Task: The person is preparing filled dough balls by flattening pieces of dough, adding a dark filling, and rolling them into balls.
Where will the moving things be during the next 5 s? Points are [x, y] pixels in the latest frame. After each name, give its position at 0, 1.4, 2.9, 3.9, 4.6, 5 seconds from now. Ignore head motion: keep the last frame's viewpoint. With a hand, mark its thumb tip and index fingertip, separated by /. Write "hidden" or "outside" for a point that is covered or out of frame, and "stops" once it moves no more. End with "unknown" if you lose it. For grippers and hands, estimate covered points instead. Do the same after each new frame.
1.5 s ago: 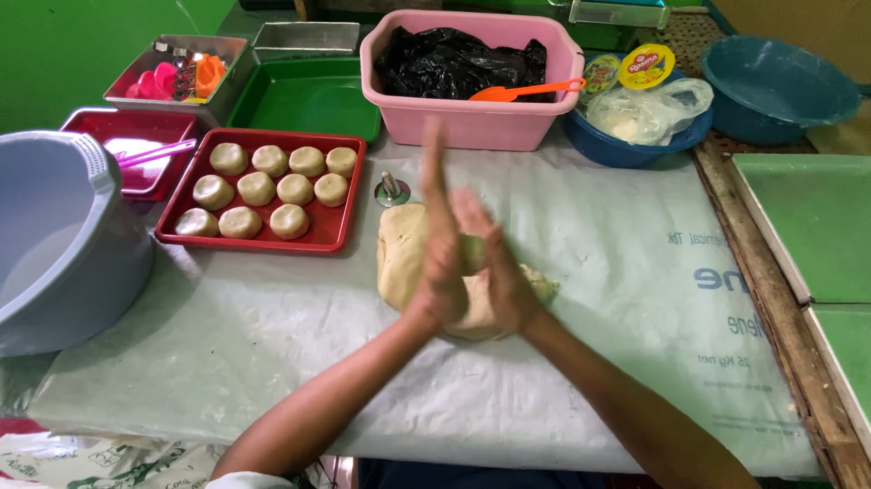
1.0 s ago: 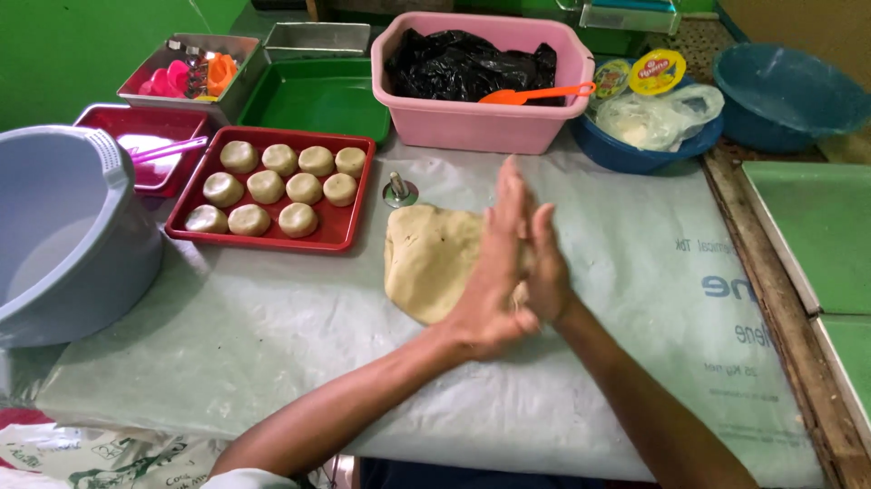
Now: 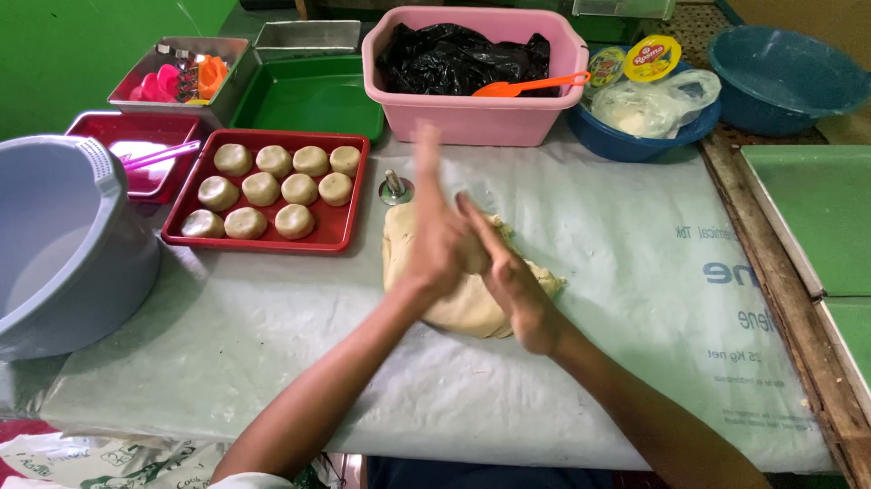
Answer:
smooth round dough ball: [474, 254] hidden [473, 251] [484, 220] [496, 233] [493, 230]
left hand: [452, 208]/[426, 128] [559, 327]/[548, 187] [437, 186]/[428, 131] [508, 218]/[504, 214] [500, 216]/[478, 172] [508, 233]/[487, 182]
right hand: [505, 256]/[464, 196] [560, 206]/[505, 173] [475, 275]/[457, 202] [472, 244]/[483, 194] [468, 251]/[471, 198] [474, 253]/[486, 206]

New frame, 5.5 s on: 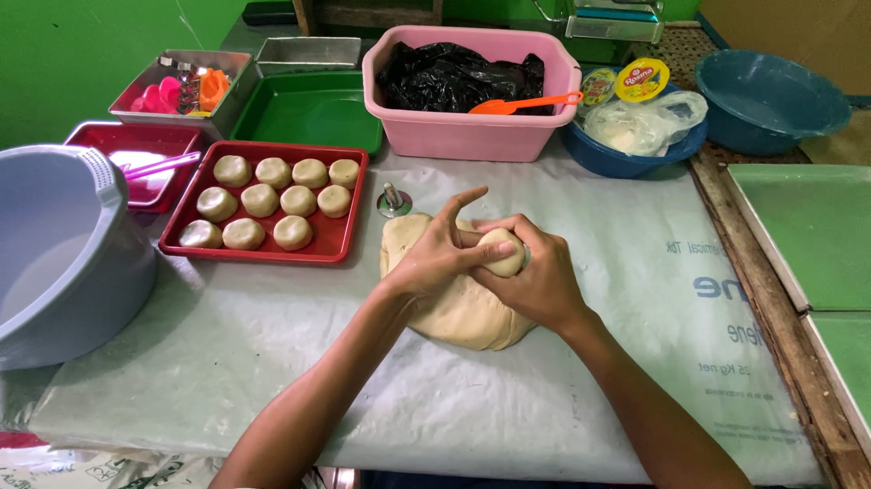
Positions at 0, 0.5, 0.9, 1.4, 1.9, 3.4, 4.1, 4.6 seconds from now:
smooth round dough ball: [501, 253] [494, 247] [487, 250] [486, 255] [476, 252] [492, 250] [480, 252] [483, 251]
right hand: [469, 267]/[481, 233] [466, 271]/[471, 222] [462, 275]/[464, 214] [465, 289]/[465, 225] [454, 291]/[459, 222] [472, 273]/[475, 228] [463, 279]/[466, 226] [467, 276]/[467, 225]

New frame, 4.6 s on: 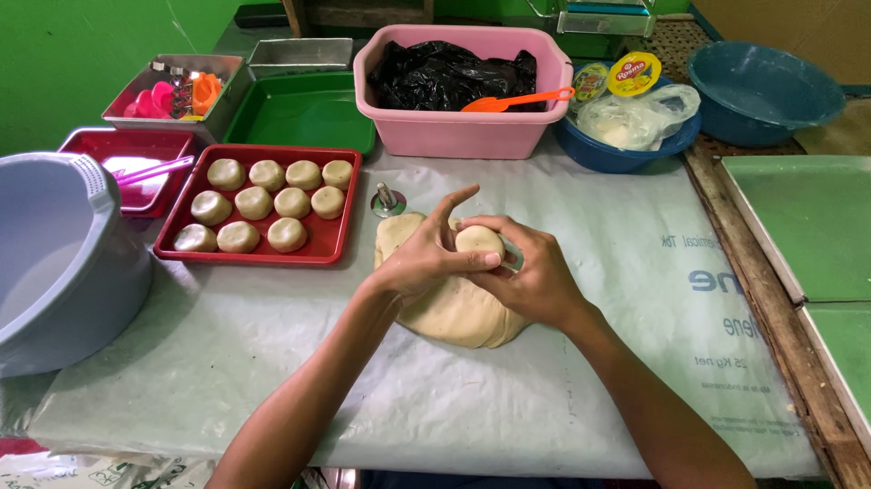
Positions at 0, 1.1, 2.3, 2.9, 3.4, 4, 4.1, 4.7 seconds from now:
left hand: [489, 258]/[473, 188] [493, 254]/[482, 189] [507, 274]/[496, 259] [506, 272]/[493, 259] [511, 269]/[492, 254] [510, 272]/[492, 255] [510, 272]/[491, 255] [484, 225]/[504, 221]
right hand: [461, 275]/[461, 223] [453, 275]/[457, 230] [465, 263]/[453, 228] [471, 260]/[455, 228] [469, 263]/[460, 219] [466, 257]/[456, 229] [468, 257]/[456, 231] [469, 262]/[476, 193]

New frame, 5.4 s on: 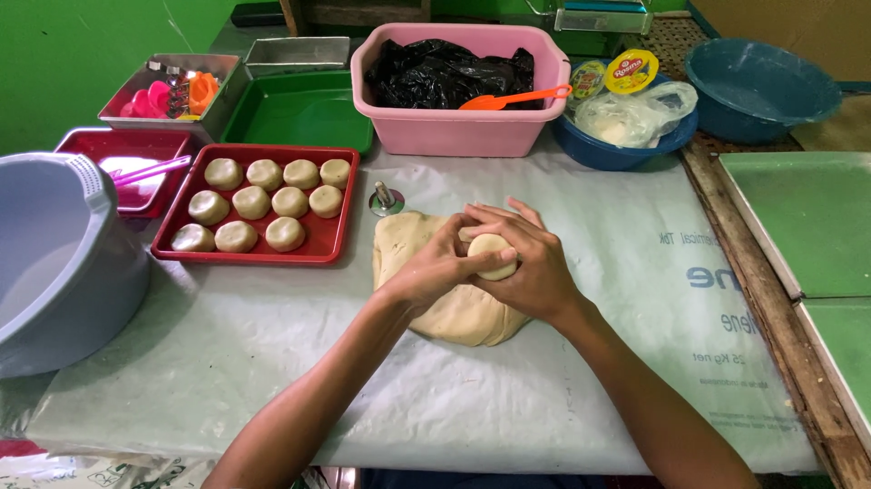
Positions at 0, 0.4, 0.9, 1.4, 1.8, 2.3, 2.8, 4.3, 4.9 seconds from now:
smooth round dough ball: [491, 257] [493, 261] [482, 242] [507, 179] [321, 216] [309, 232] stops
left hand: [506, 251]/[491, 221] [501, 261]/[480, 205] [496, 257]/[456, 192] [490, 245]/[484, 228] [499, 276]/[494, 262] [478, 296]/[471, 282] [512, 326]/[491, 294] [507, 296]/[482, 218] [505, 290]/[489, 225]
right hand: [457, 268]/[467, 232] [462, 267]/[464, 237] [472, 260]/[467, 220] [503, 187]/[501, 148] [320, 244]/[307, 191] [311, 249]/[301, 226] [348, 222]/[337, 204] [477, 212]/[465, 249] [492, 193]/[488, 242]

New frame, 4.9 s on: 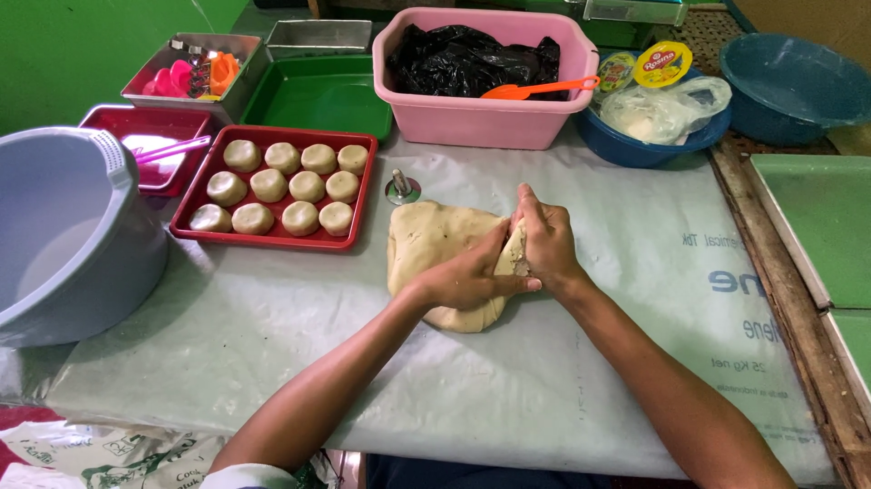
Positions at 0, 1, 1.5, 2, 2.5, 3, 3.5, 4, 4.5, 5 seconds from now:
rough small piece of dough: [516, 247] [562, 237] [605, 206] [564, 217] [548, 216] [564, 205] [519, 241] [527, 235] [473, 241] [462, 226]
left hand: [535, 286]/[519, 220] [528, 285]/[532, 253] [535, 297]/[534, 266] [535, 295]/[532, 257] [485, 228]/[499, 219] [487, 224]/[497, 210] [493, 210]/[492, 208] [488, 209]/[491, 203] [454, 193]/[497, 199] [509, 212]/[504, 227]
right hand: [524, 188]/[516, 237] [574, 167]/[574, 224] [651, 143]/[622, 183] [562, 205]/[542, 169] [533, 187]/[509, 186] [540, 176]/[543, 243] [516, 196]/[504, 229] [524, 205]/[505, 199] [465, 251]/[465, 189] [488, 257]/[489, 164]

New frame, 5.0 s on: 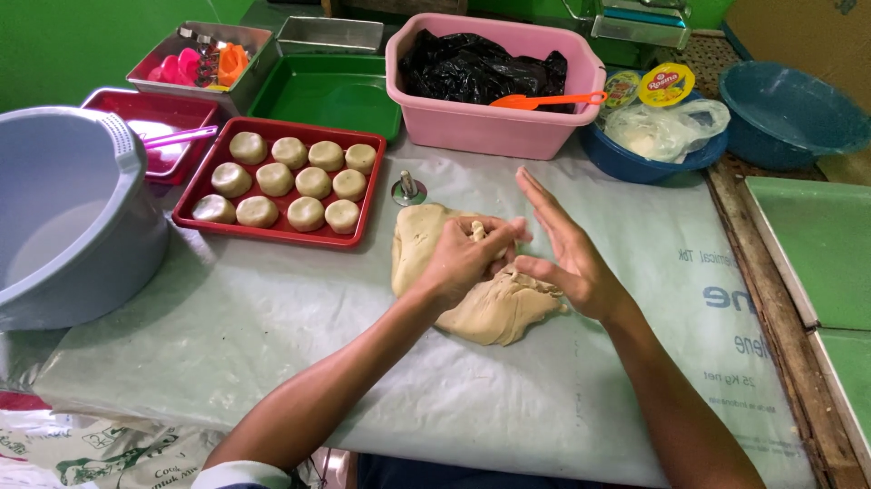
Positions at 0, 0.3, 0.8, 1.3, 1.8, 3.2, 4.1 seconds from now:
rough small piece of dough: [479, 236] [486, 239] [494, 248] stops
left hand: [528, 225]/[521, 240] [532, 235]/[507, 266] [504, 258]/[500, 273] [501, 261]/[497, 266] [519, 248]/[508, 271] [511, 245]/[533, 245] [517, 224]/[511, 255]
right hand: [508, 269]/[512, 177] [536, 239]/[516, 187] [496, 252]/[493, 240] [495, 250]/[493, 244] [523, 223]/[519, 221] [510, 265]/[520, 251] [520, 232]/[518, 220]

